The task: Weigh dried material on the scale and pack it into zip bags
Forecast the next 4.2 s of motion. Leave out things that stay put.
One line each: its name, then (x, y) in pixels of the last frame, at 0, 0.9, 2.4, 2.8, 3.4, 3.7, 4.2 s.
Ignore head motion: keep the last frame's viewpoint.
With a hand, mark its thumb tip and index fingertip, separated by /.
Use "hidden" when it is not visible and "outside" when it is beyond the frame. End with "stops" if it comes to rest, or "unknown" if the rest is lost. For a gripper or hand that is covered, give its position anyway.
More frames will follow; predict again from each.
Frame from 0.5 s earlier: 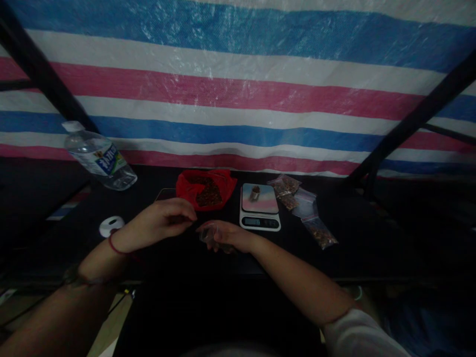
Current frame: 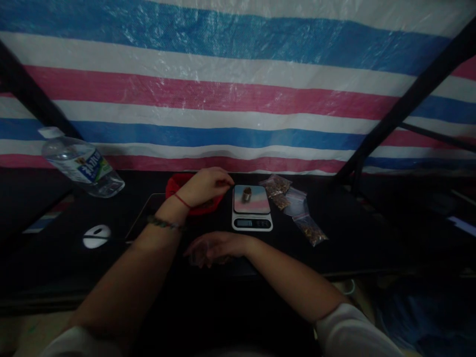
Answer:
small clear zip bag: (205, 257) (216, 247) (183, 191) (188, 196) (191, 197) stops
left hand: (229, 187)/(234, 186) (244, 180)/(249, 179) (188, 195)/(189, 186) (196, 200)/(196, 191) (199, 200)/(199, 192) stops
right hand: (205, 258)/(184, 256) (222, 238)/(190, 252) (193, 206)/(191, 207) (194, 197)/(196, 200) (249, 184)/(244, 181) stops

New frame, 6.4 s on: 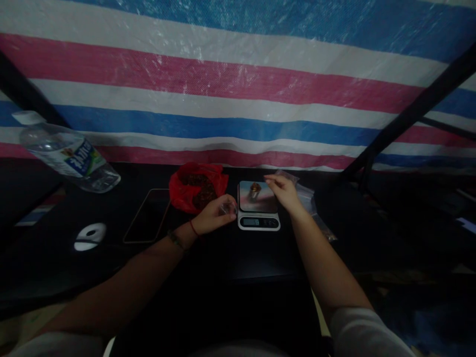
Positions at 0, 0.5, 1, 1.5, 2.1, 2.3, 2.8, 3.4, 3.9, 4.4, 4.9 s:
small clear zip bag: (228, 208) (229, 223) (227, 220) (229, 222) (228, 217) (227, 212) (227, 212) (227, 214) (227, 209) stops
small clear measuring cup: (254, 190) (254, 190) (254, 190) (254, 190) (254, 190) (254, 190) (256, 189) (257, 192) (251, 192) (235, 204) (233, 201)
left hand: (238, 217)/(236, 210) (239, 237)/(238, 224) (237, 233)/(237, 223) (237, 236)/(237, 225) (237, 229)/(235, 217) (237, 227)/(233, 209) (237, 226)/(234, 212) (237, 227)/(234, 213) (237, 220)/(234, 208) stops
right hand: (268, 182)/(264, 178) (259, 188)/(257, 185) (259, 187)/(256, 186) (248, 177)/(246, 176) (270, 163)/(265, 163) (279, 173)/(275, 173) (256, 195)/(259, 179) (255, 198)/(255, 186) (250, 199)/(247, 186) (239, 211)/(236, 200) (237, 207)/(232, 188)

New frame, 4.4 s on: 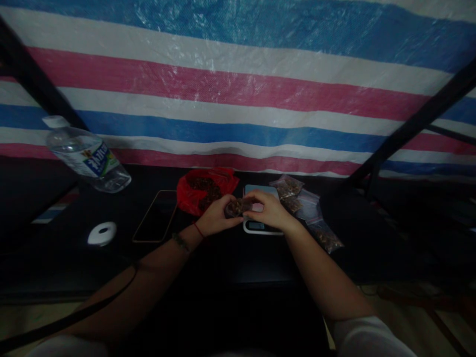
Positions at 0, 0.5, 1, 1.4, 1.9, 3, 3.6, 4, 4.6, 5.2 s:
small clear zip bag: (233, 210) (233, 211) (229, 209) (223, 218) (223, 230) (236, 210) (241, 209) (239, 209) (239, 211) (239, 215)
small clear measuring cup: (242, 206) (240, 203) (245, 202) (263, 196) hidden hidden hidden hidden hidden hidden
left hand: (243, 220)/(238, 206) (243, 219)/(239, 207) (240, 213)/(237, 200) (231, 207)/(234, 198) (231, 212)/(242, 212) (236, 203)/(237, 201) (234, 201)/(233, 202) (234, 200)/(232, 200) (235, 204)/(235, 204) (238, 210)/(238, 211)
right hand: (245, 214)/(243, 203) (243, 210)/(239, 190) (248, 210)/(239, 194) (261, 199)/(260, 182) (238, 218)/(237, 217) (242, 202)/(243, 204) (244, 200)/(245, 202) (242, 202)/(243, 202) (241, 204)/(241, 205) (239, 209)/(239, 212)

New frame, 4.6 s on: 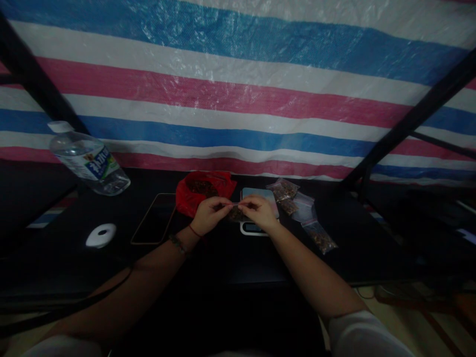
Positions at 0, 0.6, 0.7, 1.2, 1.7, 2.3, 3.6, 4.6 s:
small clear zip bag: (237, 213) (236, 216) (236, 216) (246, 211) (271, 191) hidden hidden hidden
left hand: (232, 206)/(232, 206) (235, 212)/(235, 213) (235, 212)/(236, 213) (233, 206)/(233, 207) (227, 203)/(230, 202) (204, 198)/(201, 187) (170, 172)/(183, 176) (176, 191)/(179, 191)
right hand: (238, 206)/(238, 208) (236, 211)/(236, 214) (237, 211)/(236, 214) (246, 200)/(245, 205) (272, 197)/(276, 190) (262, 196)/(265, 184) (229, 180)/(231, 177) (211, 204)/(208, 198)

